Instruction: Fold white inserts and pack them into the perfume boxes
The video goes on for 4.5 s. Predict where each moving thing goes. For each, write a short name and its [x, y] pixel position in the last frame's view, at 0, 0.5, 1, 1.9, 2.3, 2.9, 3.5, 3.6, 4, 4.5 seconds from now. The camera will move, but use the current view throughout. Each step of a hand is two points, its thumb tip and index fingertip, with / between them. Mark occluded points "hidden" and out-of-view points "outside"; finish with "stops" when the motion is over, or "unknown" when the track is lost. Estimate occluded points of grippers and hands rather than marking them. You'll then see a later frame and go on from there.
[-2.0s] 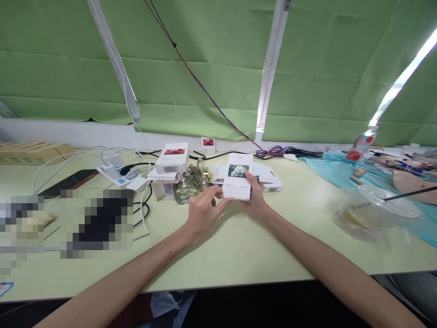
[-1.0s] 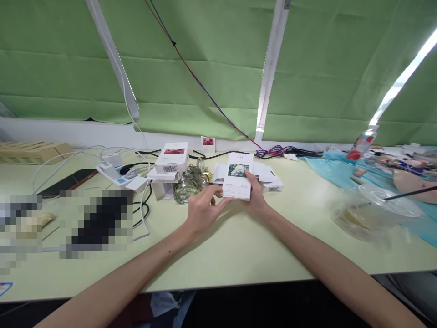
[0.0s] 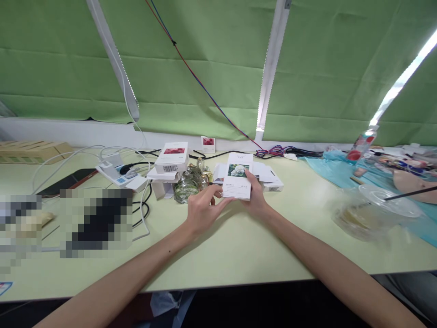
left hand: [233, 197]/[222, 194] [233, 198]/[223, 194] [233, 197]/[222, 194] [233, 198]/[221, 195] [233, 197]/[222, 194] [234, 198]/[222, 194] [230, 193]/[224, 193] [230, 194]/[224, 193] [228, 195]/[227, 195] [223, 191]/[225, 192]
right hand: [243, 168]/[233, 171] [243, 169]/[233, 171] [243, 169]/[233, 171] [243, 169]/[233, 172] [243, 169]/[233, 172] [243, 169]/[232, 172] [243, 169]/[236, 168] [242, 170]/[237, 168] [236, 176]/[236, 169] [226, 184]/[233, 170]

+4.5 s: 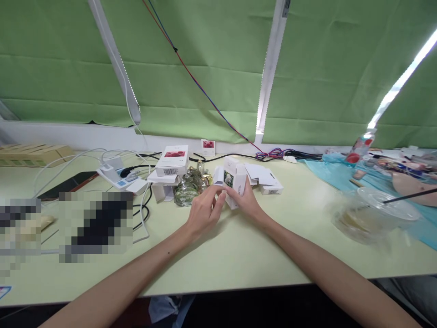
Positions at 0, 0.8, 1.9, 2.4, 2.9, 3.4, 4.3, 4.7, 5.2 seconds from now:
white perfume box with green flower picture: [234, 185] [230, 186] [225, 187] [224, 189] [224, 190] [225, 190] [223, 199] [224, 200] [225, 197]
left hand: [223, 194]/[225, 195] [223, 196]/[224, 193] [227, 199]/[230, 191] [222, 192]/[220, 182] [220, 191]/[215, 182] [218, 189]/[209, 185] [214, 187]/[211, 186] [208, 187]/[213, 183] [210, 191]/[220, 182]
right hand: [225, 187]/[233, 173] [222, 196]/[229, 172] [220, 204]/[225, 175] [218, 206]/[225, 175] [217, 206]/[224, 176] [217, 204]/[226, 173] [228, 189]/[225, 174] [233, 183]/[228, 178] [243, 179]/[237, 179]

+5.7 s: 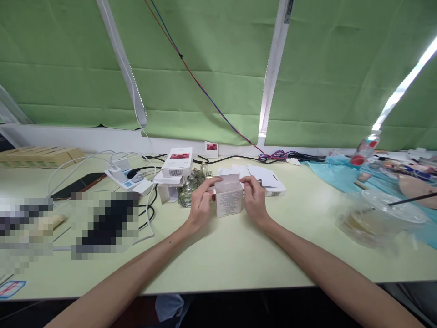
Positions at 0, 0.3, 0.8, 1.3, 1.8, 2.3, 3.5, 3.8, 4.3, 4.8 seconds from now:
white perfume box with green flower picture: [229, 198] [230, 198] [232, 198] [237, 199] [236, 204] [237, 209] [240, 214] [240, 213] [239, 218] [239, 218]
left hand: [212, 191]/[222, 183] [213, 192]/[222, 184] [219, 195]/[223, 182] [223, 195]/[228, 185] [219, 188]/[225, 183] [232, 196]/[227, 188] [234, 195]/[230, 198] [232, 194]/[229, 197] stops
right hand: [247, 184]/[241, 184] [248, 186]/[241, 185] [247, 184]/[241, 184] [251, 182]/[244, 182] [251, 180]/[244, 180] [250, 178]/[244, 181] [258, 175]/[262, 170] [252, 178]/[261, 170] [254, 178]/[261, 168] [257, 172]/[260, 167]

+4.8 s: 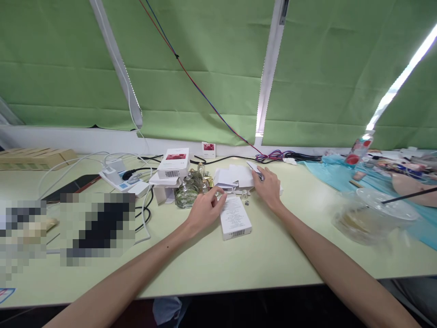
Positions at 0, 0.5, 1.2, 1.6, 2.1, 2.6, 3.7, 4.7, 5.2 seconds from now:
white cardboard insert: [257, 170] [241, 171] [224, 182] [225, 186] [221, 185] [225, 188] stops
left hand: [226, 196]/[224, 198] [226, 194]/[224, 199] [223, 188]/[222, 190] [221, 189]/[223, 188] [221, 191]/[223, 186] [225, 193]/[223, 189] [227, 197]/[217, 184] [228, 205]/[218, 188] [227, 203]/[215, 190]
right hand: [254, 172]/[257, 168] [247, 175]/[243, 164] [231, 196]/[227, 177] [226, 201]/[221, 179] [227, 203]/[219, 182] [230, 200]/[222, 179] [233, 200]/[226, 178] [227, 207]/[225, 178] [228, 204]/[225, 179]

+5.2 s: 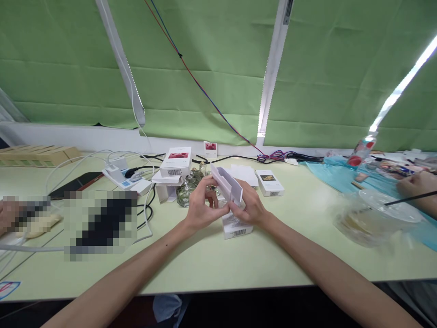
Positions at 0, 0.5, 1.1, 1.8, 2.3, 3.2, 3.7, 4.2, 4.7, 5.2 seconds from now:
right hand: [230, 203]/[227, 178] [231, 202]/[227, 179] [229, 203]/[228, 174] [228, 201]/[229, 172] [232, 198]/[232, 171] [235, 194]/[234, 171] [237, 194]/[236, 171] [236, 195]/[234, 171] [238, 195]/[232, 171] [239, 192]/[232, 171]

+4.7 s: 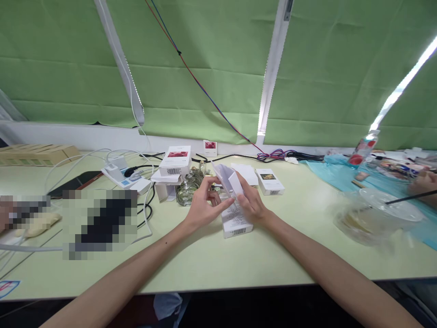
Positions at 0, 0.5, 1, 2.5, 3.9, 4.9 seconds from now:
left hand: [233, 199]/[220, 186] [233, 200]/[220, 186] [233, 200]/[220, 186] [230, 197]/[220, 186] [231, 195]/[219, 186] [228, 191]/[216, 186]

